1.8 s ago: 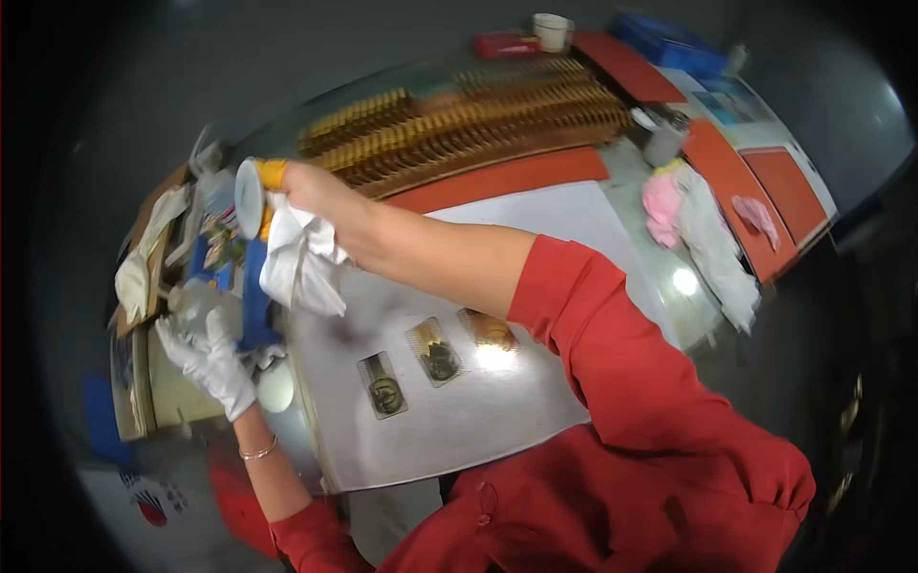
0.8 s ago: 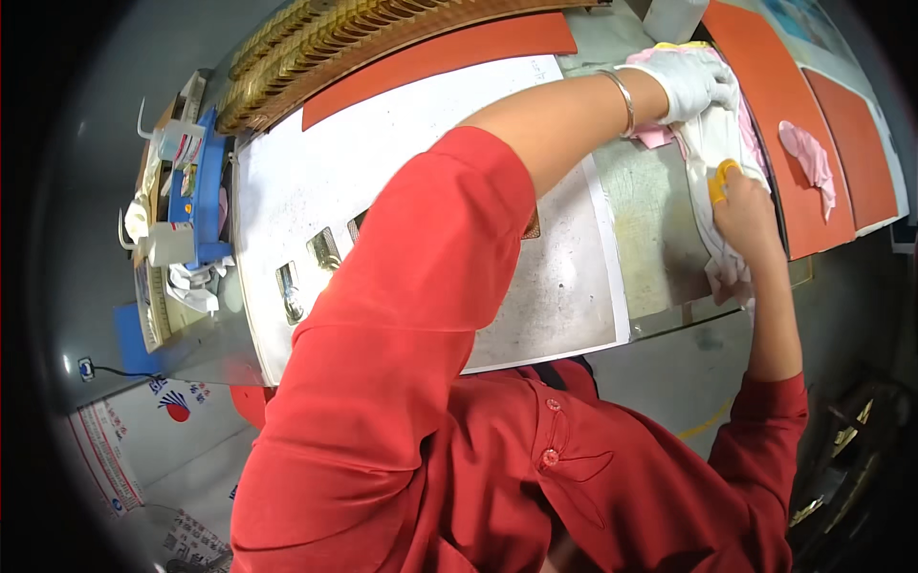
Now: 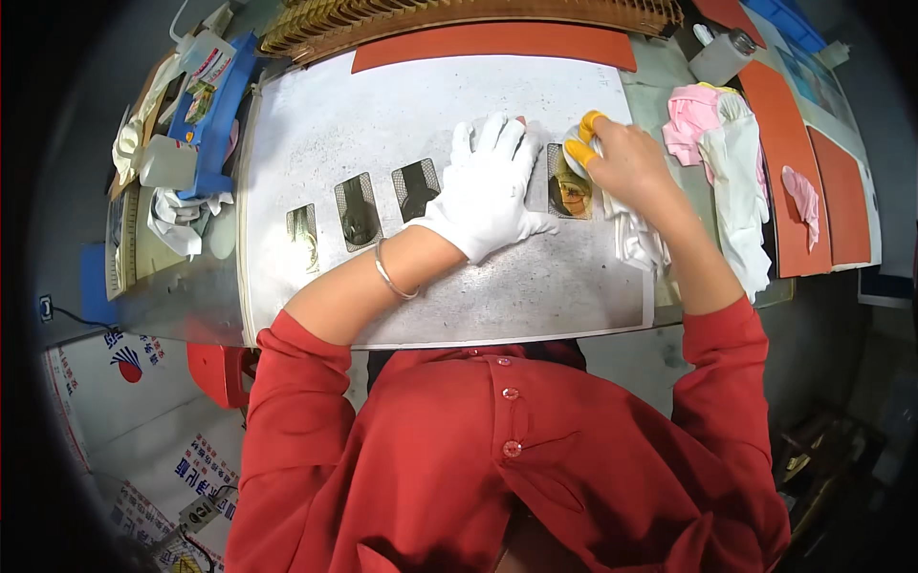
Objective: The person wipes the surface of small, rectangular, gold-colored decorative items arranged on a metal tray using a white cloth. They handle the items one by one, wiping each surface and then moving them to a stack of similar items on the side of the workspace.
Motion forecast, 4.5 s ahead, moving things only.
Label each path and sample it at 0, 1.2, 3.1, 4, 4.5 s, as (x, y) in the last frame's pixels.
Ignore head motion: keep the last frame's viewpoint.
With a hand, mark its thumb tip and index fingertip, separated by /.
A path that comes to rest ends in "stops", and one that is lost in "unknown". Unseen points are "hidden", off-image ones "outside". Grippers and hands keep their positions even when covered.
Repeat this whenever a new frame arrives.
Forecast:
round white wiping pad: (575, 150) (563, 198) hidden hidden hidden
white wiping cloth: (637, 236) (620, 288) (578, 318) (505, 246) (524, 312)
left hand: (547, 217)/(537, 133) (555, 228)/(552, 132) (463, 242)/(454, 139) (423, 231)/(397, 160) (414, 252)/(398, 157)
right hand: (577, 147)/(593, 137) (563, 201)/(586, 199) (502, 252)/(524, 241) (431, 186)/(445, 175) (442, 254)/(464, 241)

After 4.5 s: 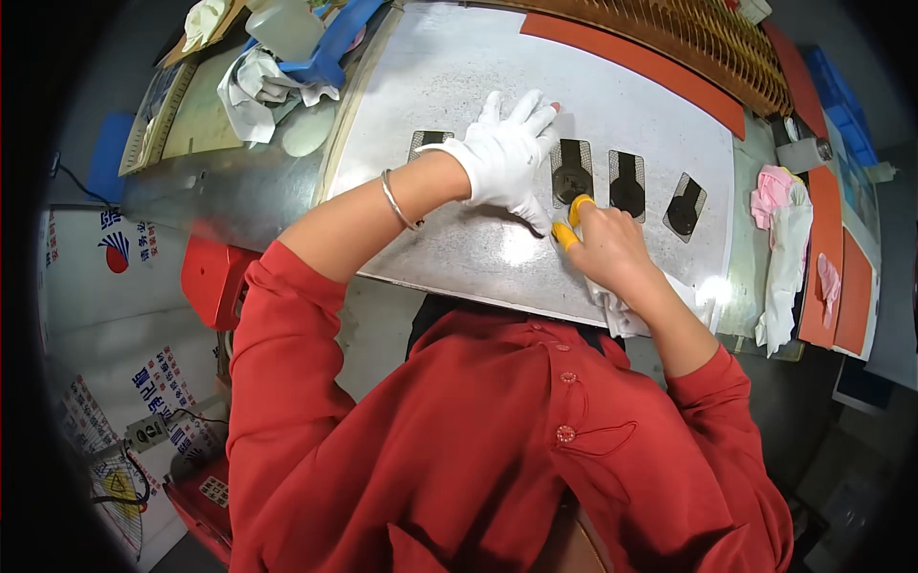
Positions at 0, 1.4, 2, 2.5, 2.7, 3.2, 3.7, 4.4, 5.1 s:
round white wiping pad: hidden (506, 229) (461, 211) (426, 198) (444, 270) (663, 276) (718, 301) (725, 305) (723, 289)
white wiping cloth: (624, 308) (584, 306) (513, 196) (520, 261) (554, 289) (655, 341) (678, 342) (684, 346) (678, 335)
gold rectangular plate: (430, 145) (430, 145) (430, 145) (430, 145) (430, 145) (428, 175) outside hidden hidden
left hand: (537, 222)/(551, 130) (460, 209)/(476, 111) (422, 199)/(408, 117) (407, 216)/(428, 124) (415, 209)/(425, 113) (421, 213)/(421, 136) outside outside (557, 218)/(568, 141)
right hand: (566, 233)/(586, 229) (510, 233)/(530, 226) (435, 133)/(452, 126) (433, 206)/(448, 198) (448, 263)/(463, 251) (665, 267)/(668, 268) (728, 296)/(725, 296) (735, 304)/(732, 297) (732, 287)/(729, 283)

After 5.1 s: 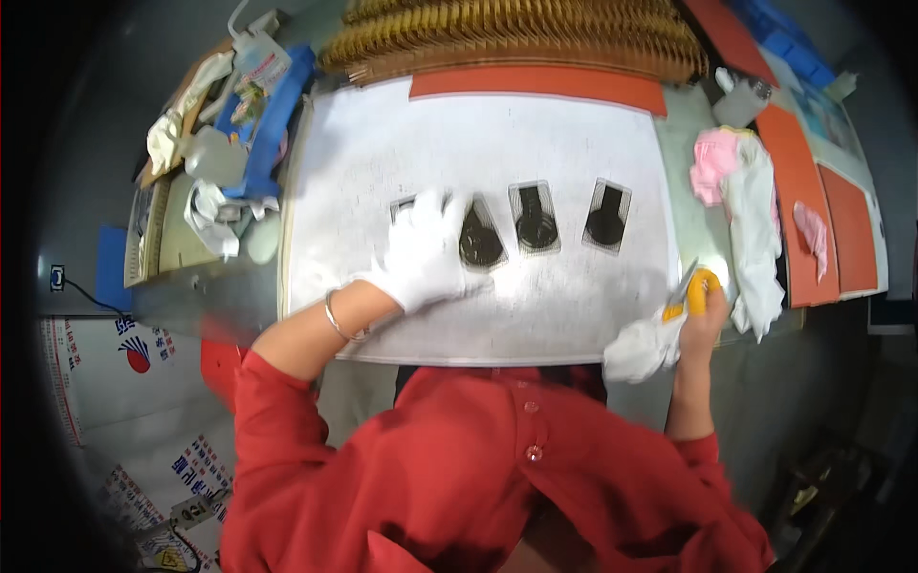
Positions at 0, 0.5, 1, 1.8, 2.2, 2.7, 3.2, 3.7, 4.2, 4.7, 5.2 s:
gold rectangular plate: (403, 212) (403, 212) (403, 212) (426, 239) (409, 35) outside hidden hidden hidden hidden hidden
gold rectangular plate: (480, 235) outside outside hidden hidden hidden hidden hidden hidden hidden hidden
gold rectangular plate: (534, 218) (534, 218) (534, 218) (534, 218) (534, 218) (534, 218) (534, 218) (542, 225) (545, 230) outside hidden
left hand: (476, 268)/(464, 194) outside outside (431, 272)/(408, 201) (417, 60)/outside (502, 10)/outside (528, 137)/(510, 46) (530, 258)/(521, 189) (549, 268)/(532, 191) outside outside
right hand: (691, 281)/(689, 277) (691, 296)/(689, 295) (694, 295)/(691, 295) (696, 275)/(694, 272) (693, 289)/(692, 288) (692, 298)/(690, 299) (678, 288)/(680, 283) (684, 270)/(683, 269) (688, 278)/(685, 274) (694, 295)/(692, 292) (694, 295)/(690, 292)

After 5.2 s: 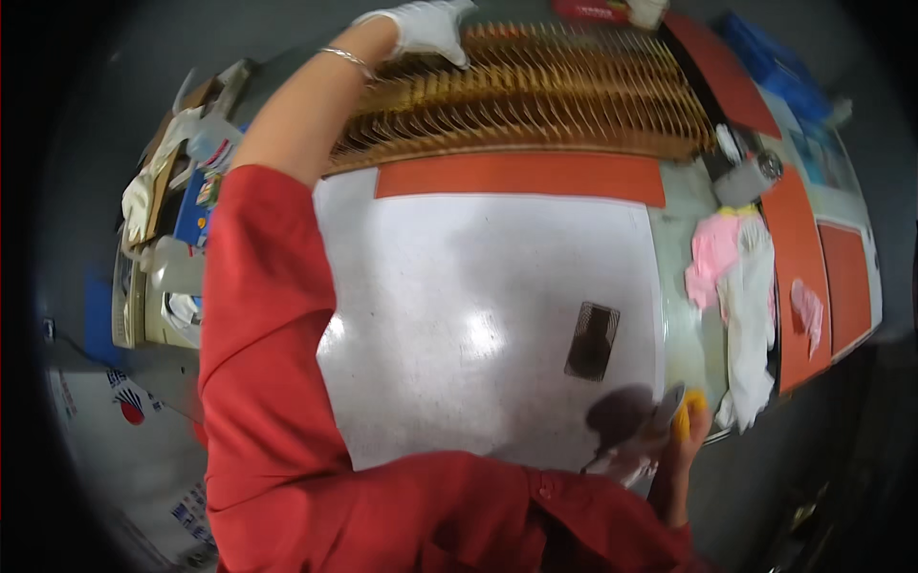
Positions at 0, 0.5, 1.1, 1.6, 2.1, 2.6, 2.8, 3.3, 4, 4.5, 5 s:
round white wiping pad: (667, 410) (665, 399) (666, 401) (674, 406) (675, 408) (673, 403) (672, 402) (671, 404) (665, 393) stops
gold rectangular plate: (592, 341) (595, 337) (559, 255) (469, 39) hidden hidden hidden hidden hidden hidden hidden
gold rectangular plate: hidden hidden hidden hidden hidden hidden hidden hidden (505, 319) (575, 349) (575, 349)
gold rectangular plate: hidden hidden hidden hidden hidden hidden hidden hidden hidden (528, 367) (504, 351)
left hand: (466, 61)/(473, 5) (579, 365)/(612, 296) (560, 300)/(559, 193) (469, 70)/(474, 13) (427, 57)/(438, 2) (425, 85)/(433, 24) (447, 83)/(453, 16) (455, 79)/(456, 29) (504, 354)/(521, 278) (509, 372)/(536, 301) (445, 393)/(469, 294)
right hand: (679, 403)/(676, 397) (672, 395)/(674, 383) (675, 399)/(673, 393) (683, 404)/(680, 404) (685, 405)/(681, 404) (683, 400)/(679, 397) (683, 399)/(679, 395) (679, 404)/(681, 396) (675, 388)/(673, 379) stops

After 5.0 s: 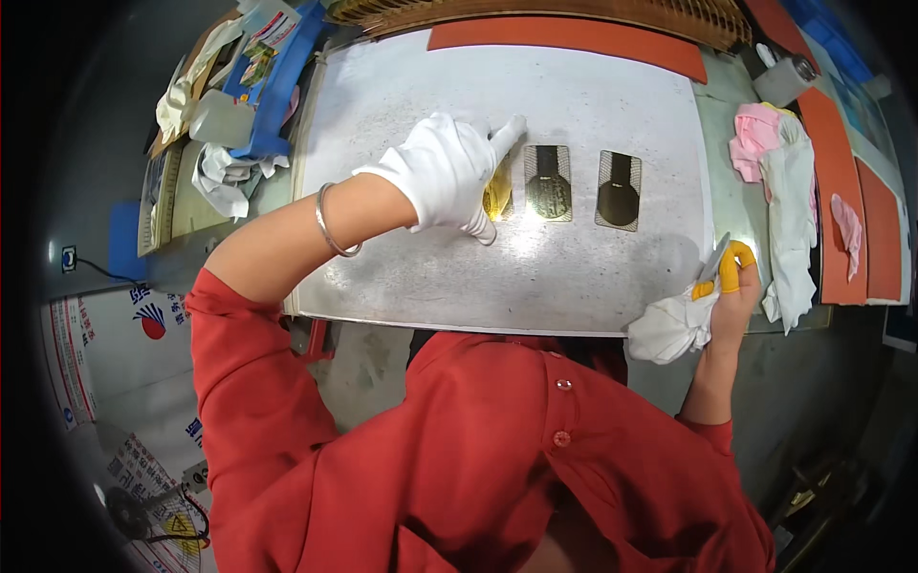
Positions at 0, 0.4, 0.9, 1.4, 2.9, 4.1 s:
round white wiping pad: (714, 259) (723, 256) (737, 258) (736, 258) (736, 257) (724, 256)
white wiping cloth: (670, 327) (683, 325) (698, 325) (697, 326) (695, 325) (681, 326)
gold rectangular plate: hidden (423, 190) (382, 210) stops
left hand: (481, 231)/(511, 126) (414, 250)/(426, 129) (371, 173)/(386, 147) (382, 169)/(400, 136) (422, 155)/(438, 129) (561, 151)/(535, 116)
right hand: (724, 254)/(720, 245) (735, 255)/(732, 245) (749, 257)/(746, 246) (750, 257)/(745, 247) (747, 260)/(744, 244) (736, 255)/(733, 244)

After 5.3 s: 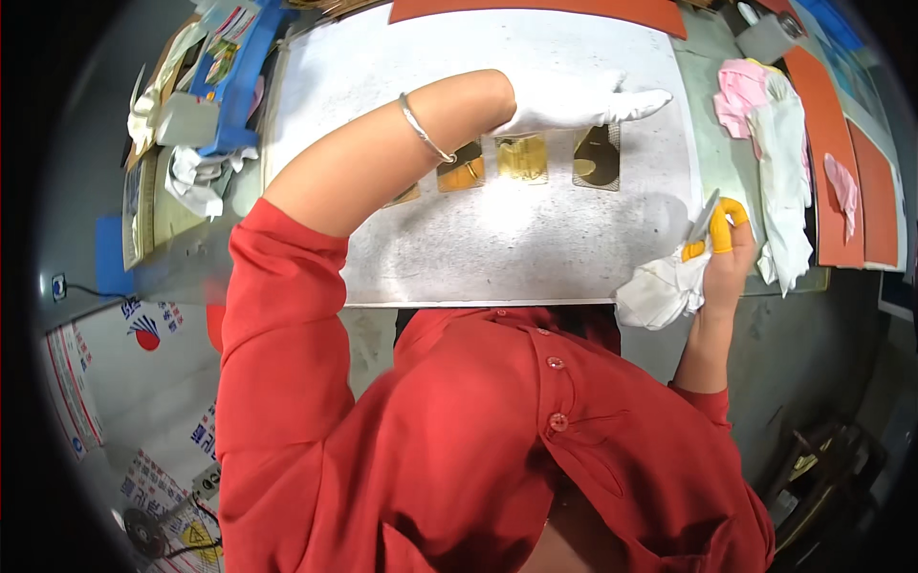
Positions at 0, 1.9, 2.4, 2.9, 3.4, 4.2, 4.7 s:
translucent squeeze bottle: (186, 120) (201, 109) (204, 111) (194, 120) (182, 117) stops
round white wiping pad: (704, 218) (203, 31) (182, 40) (169, 52) (750, 193) (702, 191) (670, 191)
white wiping cloth: (661, 291) (254, 53) (232, 56) (224, 70) (731, 294) (769, 259) (709, 270)
left hand: (662, 102)/(648, 92) (218, 117)/(182, 123) (217, 112)/(197, 115) (210, 120)/(188, 119) (644, 61)/(696, 29) (774, 138)/(784, 135) (572, 180)/(580, 93)
right hand: (714, 214)/(711, 200) (210, 14)/(199, 32) (189, 19)/(176, 39) (177, 32)/(163, 52) (761, 182)/(746, 175) (777, 177)/(784, 176) (666, 182)/(679, 174)

